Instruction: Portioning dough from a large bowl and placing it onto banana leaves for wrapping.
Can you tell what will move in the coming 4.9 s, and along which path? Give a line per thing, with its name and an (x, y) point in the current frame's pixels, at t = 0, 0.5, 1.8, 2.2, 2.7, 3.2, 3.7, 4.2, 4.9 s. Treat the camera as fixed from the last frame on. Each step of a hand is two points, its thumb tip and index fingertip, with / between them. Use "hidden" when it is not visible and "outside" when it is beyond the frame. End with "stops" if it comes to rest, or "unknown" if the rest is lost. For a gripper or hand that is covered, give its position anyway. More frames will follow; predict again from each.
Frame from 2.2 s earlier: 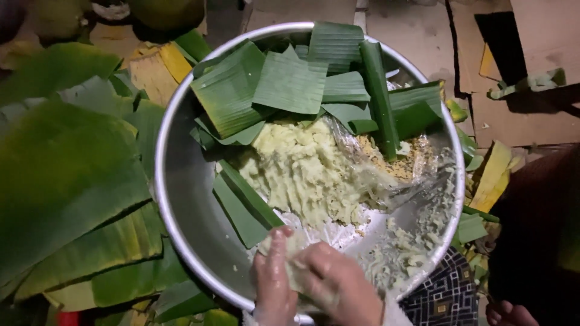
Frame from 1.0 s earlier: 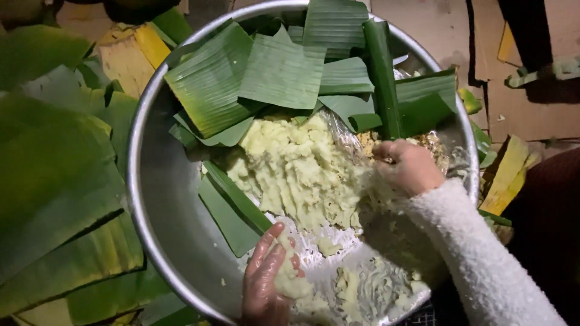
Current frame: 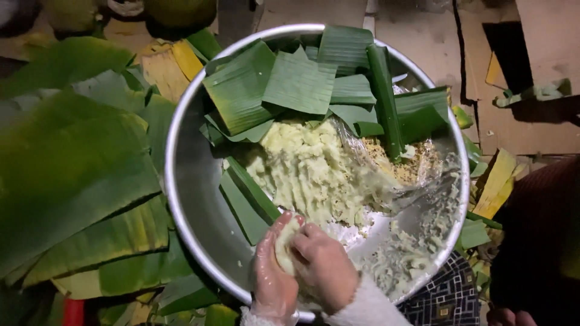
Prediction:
left hand: (272, 236)/(290, 215) (288, 244)/(280, 216) (287, 252)/(280, 224) (293, 244)/(282, 216) (292, 247)/(282, 218) (288, 246)/(278, 218) (289, 248)/(285, 218) (288, 249)/(285, 221) (289, 249)/(290, 221)
right hand: (294, 260)/(290, 248) (297, 257)/(318, 203) (298, 270)/(298, 227) (299, 270)/(301, 260) (303, 271)/(303, 264) (307, 266)/(309, 256) (306, 267)/(305, 256) stops

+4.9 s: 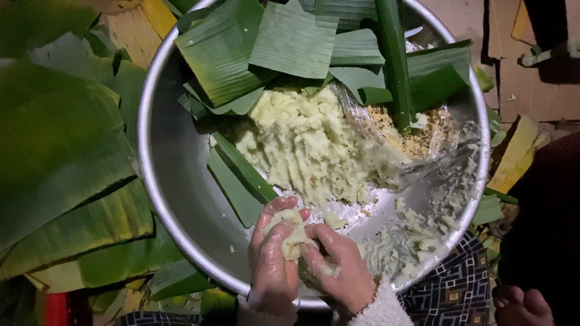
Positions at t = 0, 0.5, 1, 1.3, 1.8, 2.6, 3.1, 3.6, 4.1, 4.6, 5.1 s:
pale dough portion: (291, 233) (292, 232) (295, 231) (286, 229) (291, 241) (298, 247) (303, 237) (301, 235) (306, 245) (301, 247) (301, 248)
left hand: (287, 231)/(288, 201) (285, 229)/(290, 199) (291, 227)/(288, 201) (288, 224)/(278, 203) (292, 227)/(312, 199) (291, 222)/(298, 192) (293, 226)/(297, 192) (293, 228)/(303, 204) (298, 242)/(304, 201) (296, 221)/(304, 202) (297, 221)/(305, 204)
right hand: (306, 252)/(303, 238) (305, 251)/(304, 237) (308, 245)/(308, 232) (330, 236)/(323, 228) (291, 239)/(282, 221) (284, 267)/(285, 202) (308, 245)/(304, 224) (306, 245)/(299, 223) (309, 247)/(303, 229) (305, 251)/(293, 229) (302, 250)/(295, 228)

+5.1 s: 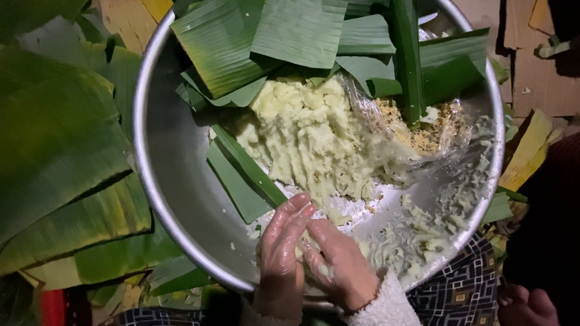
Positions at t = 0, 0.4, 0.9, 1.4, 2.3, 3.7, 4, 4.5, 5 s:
pale dough portion: (305, 246) (305, 247) (305, 247) (296, 240) (298, 227) (352, 245) (297, 222) (286, 226) (280, 226)
long banana leaf piece: (243, 173) (243, 173) (243, 173) (243, 173) (243, 173) (285, 192) (282, 194) (278, 195) (269, 192)
left hand: (302, 219)/(310, 201) (301, 221)/(313, 202) (303, 218)/(315, 202) (283, 222)/(295, 191) (302, 222)/(295, 191) (262, 225)/(271, 204) (257, 210)/(274, 193) (261, 205)/(288, 189) (260, 210)/(268, 197)
right hand: (306, 248)/(300, 225) (307, 250)/(300, 225) (308, 248)/(303, 220) (296, 244)/(283, 207) (309, 247)/(303, 225) (357, 242)/(351, 220) (305, 224)/(295, 186) (288, 242)/(288, 199) (287, 254)/(280, 211)

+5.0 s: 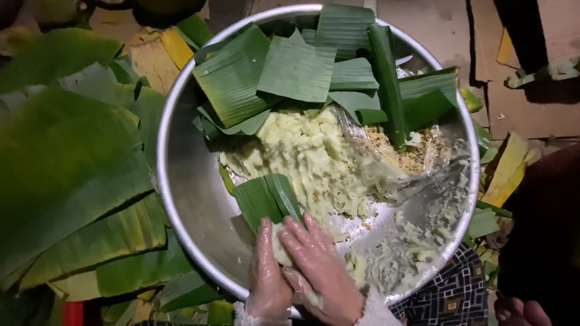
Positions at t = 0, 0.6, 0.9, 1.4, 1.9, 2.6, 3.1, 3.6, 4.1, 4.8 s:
left hand: (262, 229)/(270, 219) (264, 225)/(286, 240) (266, 224)/(287, 236) (266, 230)/(280, 225) (266, 233)/(280, 229) (270, 234)/(281, 225) (274, 238)/(285, 229) (286, 247)/(283, 227) (268, 239)/(283, 231) (278, 247)/(280, 231)
right hand: (287, 268)/(280, 230) (286, 277)/(278, 237) (286, 275)/(278, 235) (281, 272)/(277, 231) (283, 267)/(277, 233) (282, 265)/(279, 232) (277, 254)/(277, 226) (280, 251)/(289, 234) (285, 246)/(273, 230) (281, 254)/(282, 232)

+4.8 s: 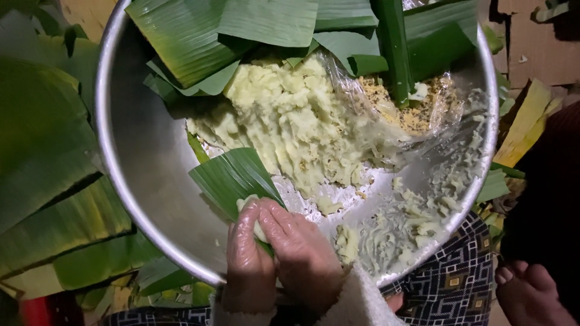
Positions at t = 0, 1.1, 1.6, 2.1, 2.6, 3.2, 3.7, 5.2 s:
pale dough portion: (258, 224) (262, 226) (282, 216) (275, 212) (271, 223) (242, 222) (243, 208) (256, 201)
long banana leaf piece: (237, 187) (242, 188) (263, 186) (271, 189) (256, 193) (233, 193) (227, 188) (242, 177)
left hand: (263, 223)/(264, 205) (254, 212)/(275, 205) (268, 231)/(267, 199) (274, 223)/(258, 198) (254, 196)/(258, 178) (211, 200)/(247, 198) (215, 192)/(221, 195) (229, 191)/(256, 184)
right hand: (262, 234)/(262, 210) (269, 245)/(260, 207) (277, 244)/(280, 200) (315, 246)/(288, 210) (291, 247)/(289, 200) (287, 244)/(275, 217) (290, 241)/(280, 243) (267, 251)/(249, 213)

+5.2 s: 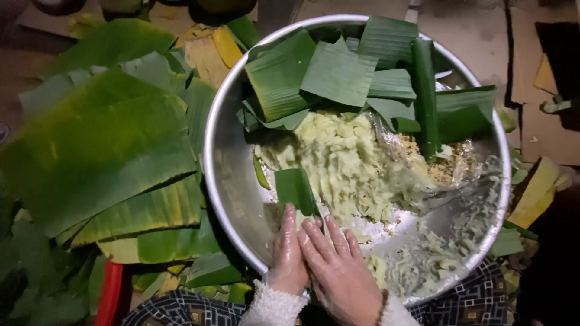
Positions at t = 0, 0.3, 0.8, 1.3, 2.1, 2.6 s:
pale dough portion: (304, 224) (320, 224) (320, 243) (306, 236) hidden hidden
long banana leaf piece: (296, 201) (314, 200) (312, 213) (294, 216) (294, 213) (287, 223)
small banana leaf piece: hidden hidden hidden (414, 251) (313, 233) (311, 244)
left hand: (285, 210)/(303, 211) (303, 212)/(318, 214) (320, 215)/(308, 212) (295, 203)/(302, 208) (300, 207)/(309, 210) (296, 223)/(315, 226)
right hand: (307, 272)/(301, 232) (327, 270)/(305, 232) (341, 251)/(337, 234) (417, 224)/(410, 212) (317, 250)/(318, 227) (318, 247)/(314, 226)

